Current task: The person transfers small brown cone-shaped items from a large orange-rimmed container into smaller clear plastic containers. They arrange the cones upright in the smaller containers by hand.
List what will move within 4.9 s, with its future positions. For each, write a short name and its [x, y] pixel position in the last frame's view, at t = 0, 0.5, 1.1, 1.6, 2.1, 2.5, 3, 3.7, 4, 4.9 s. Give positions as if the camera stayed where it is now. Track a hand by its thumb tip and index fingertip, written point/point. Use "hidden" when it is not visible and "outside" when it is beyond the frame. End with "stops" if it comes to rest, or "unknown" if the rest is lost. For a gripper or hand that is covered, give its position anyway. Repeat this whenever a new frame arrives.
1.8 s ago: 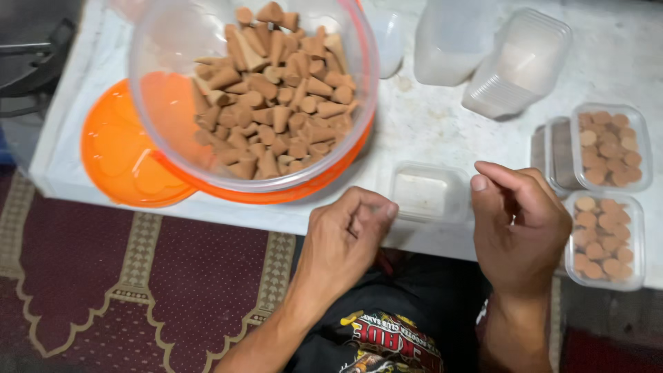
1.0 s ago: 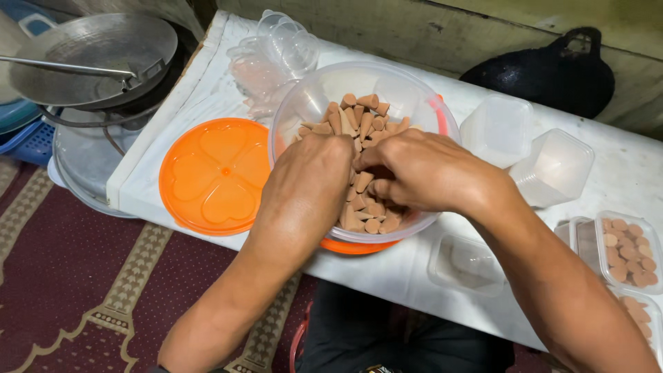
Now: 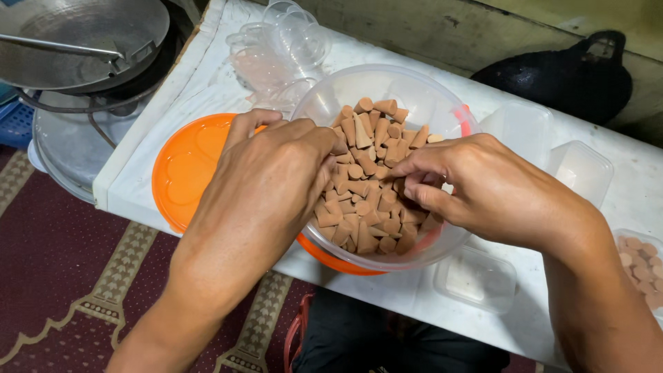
pale tan incense cone: hidden hidden [370, 168] [396, 204] [517, 266] [537, 283] [457, 266] [456, 263] [444, 265] [444, 265]
left hand: [328, 157]/[323, 179] [310, 167]/[327, 179] [334, 175]/[329, 187] [375, 225]/[361, 224] [489, 278]/[513, 272] [544, 315]/[580, 327] [452, 280]/[460, 247] [455, 287]/[464, 261] [454, 287]/[461, 253] [449, 290]/[458, 254]
right hand: [412, 190]/[390, 176] [366, 138]/[380, 151] [376, 181]/[387, 181] [405, 218]/[406, 209] [520, 281]/[530, 259] [533, 290]/[538, 280] [463, 269]/[462, 262] [463, 272]/[469, 277] [472, 277]/[480, 253] [472, 279]/[485, 247]

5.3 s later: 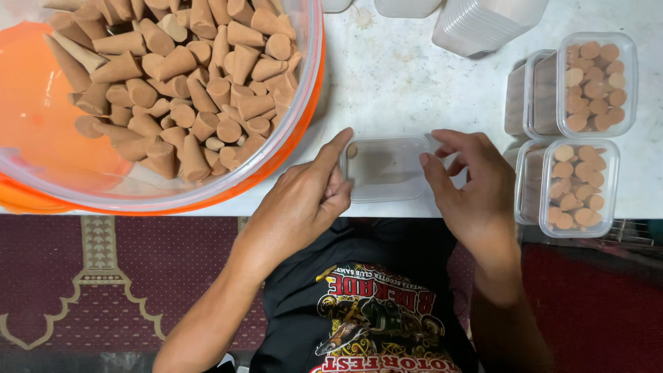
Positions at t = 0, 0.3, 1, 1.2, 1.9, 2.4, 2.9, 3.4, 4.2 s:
brown incense cone: hidden hidden hidden hidden hidden hidden [88, 49] [452, 133] [363, 148]
left hand: [347, 188]/[355, 134] [347, 185]/[353, 134] [284, 307]/[290, 206] outside outside outside outside [371, 212]/[421, 177] [381, 201]/[361, 120]
right hand: [426, 159]/[434, 136] [424, 158]/[430, 139] [420, 110]/[421, 105] [270, 78]/[260, 80] [92, 97]/[100, 97] [28, 63]/[63, 53] [26, 55]/[16, 55] [429, 135]/[444, 96] [378, 156]/[369, 146]

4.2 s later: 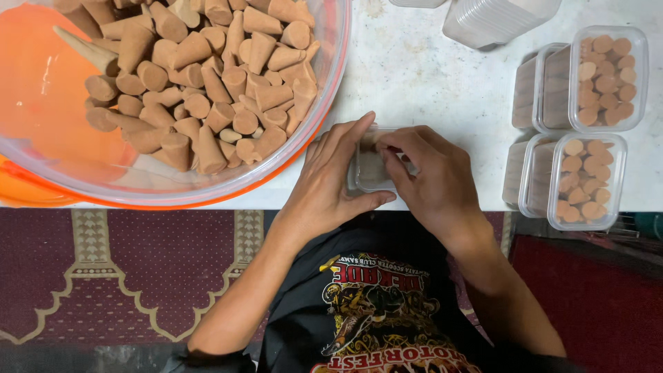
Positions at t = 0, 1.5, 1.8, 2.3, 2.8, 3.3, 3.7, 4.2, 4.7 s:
brown incense cone: hidden hidden hidden hidden hidden [129, 95] [351, 117] [420, 163] [395, 151]
left hand: [392, 197]/[373, 116] [396, 245]/[399, 174] [107, 65]/[141, 48] outside/[13, 58] [23, 69]/[45, 101] [8, 71]/[39, 113] [349, 141]/[303, 140] [423, 181]/[433, 138] [379, 168]/[395, 125]
right hand: [388, 152]/[380, 142] [437, 126]/[436, 109] [336, 91]/[331, 83] [172, 108]/[177, 109] [197, 82]/[235, 102] [159, 81]/[222, 103] [387, 136]/[388, 94] [441, 171]/[435, 161] [405, 161]/[402, 149]

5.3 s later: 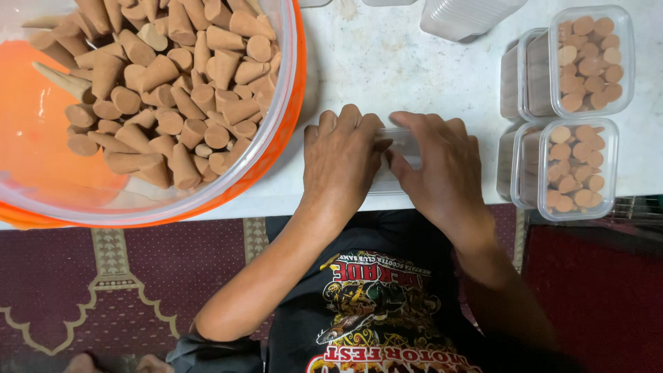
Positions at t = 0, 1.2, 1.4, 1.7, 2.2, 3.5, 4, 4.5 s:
brown incense cone: hidden hidden hidden hidden hidden hidden outside [418, 167]
left hand: [372, 153]/[374, 139] [373, 185]/[368, 127] [353, 260]/[358, 188] [108, 318]/[32, 243] outside outside outside [416, 157]/[369, 173]
right hand: [393, 156]/[396, 121] [411, 171]/[413, 122] [407, 152]/[409, 124] [314, 167]/[313, 159] [124, 132]/[127, 117] [8, 73]/[52, 83] outside/[56, 144] [408, 159]/[406, 155]

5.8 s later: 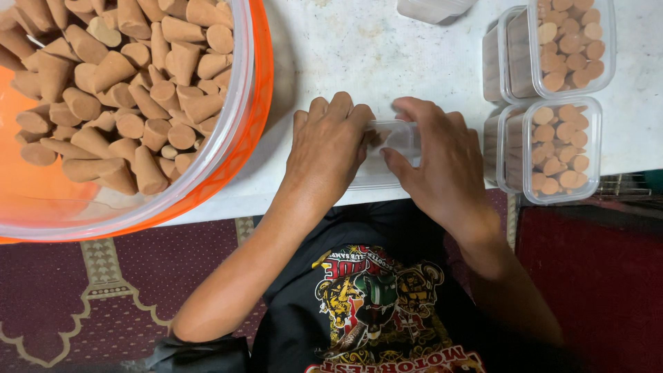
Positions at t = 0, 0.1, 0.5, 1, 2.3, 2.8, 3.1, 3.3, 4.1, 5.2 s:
brown incense cone: hidden hidden hidden hidden hidden hidden hidden hidden [136, 72] [352, 157]
left hand: [364, 139]/[361, 134] [358, 138]/[360, 133] [357, 138]/[359, 135] [356, 135]/[356, 136] [355, 158]/[369, 107] unknown
right hand: [388, 155]/[397, 109] [385, 152]/[391, 105] [387, 149]/[385, 110] [388, 147]/[384, 111] [394, 147]/[400, 101] [249, 52]/[238, 48] [66, 48]/[58, 28] [154, 39]/[181, 64] [114, 92]/[143, 75] [358, 165]/[345, 158]

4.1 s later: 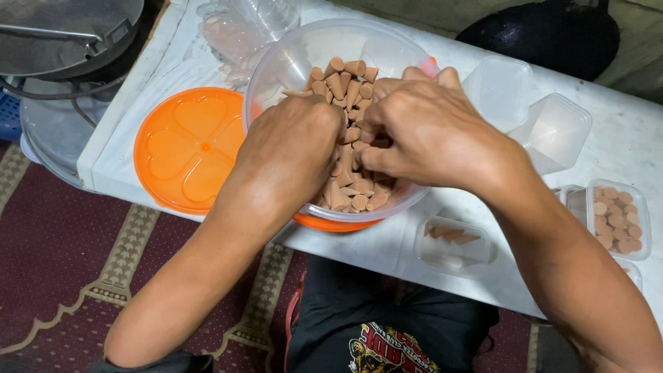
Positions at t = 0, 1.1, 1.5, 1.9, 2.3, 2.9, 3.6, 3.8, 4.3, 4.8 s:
brown incense cone: [360, 147] [450, 245] [426, 241] stops
brown incense cone: hidden hidden hidden hidden hidden hidden [362, 166] [360, 170] [414, 156] [477, 234]
left hand: [322, 141]/[321, 145] [453, 227]/[455, 213] [432, 241]/[435, 215] [435, 240]/[436, 216] [433, 241]/[434, 215] [413, 242]/[428, 189] [318, 136]/[329, 140] [314, 137]/[326, 141] [392, 162]/[381, 166] [503, 266]/[517, 249]
right hand: [367, 156]/[379, 153] [460, 250]/[454, 242] [436, 244]/[439, 242] [453, 252]/[449, 247] [456, 255]/[447, 248] [489, 195]/[489, 200] [380, 167]/[397, 179] [385, 166]/[394, 176] [432, 155]/[431, 146] [480, 249]/[476, 236]

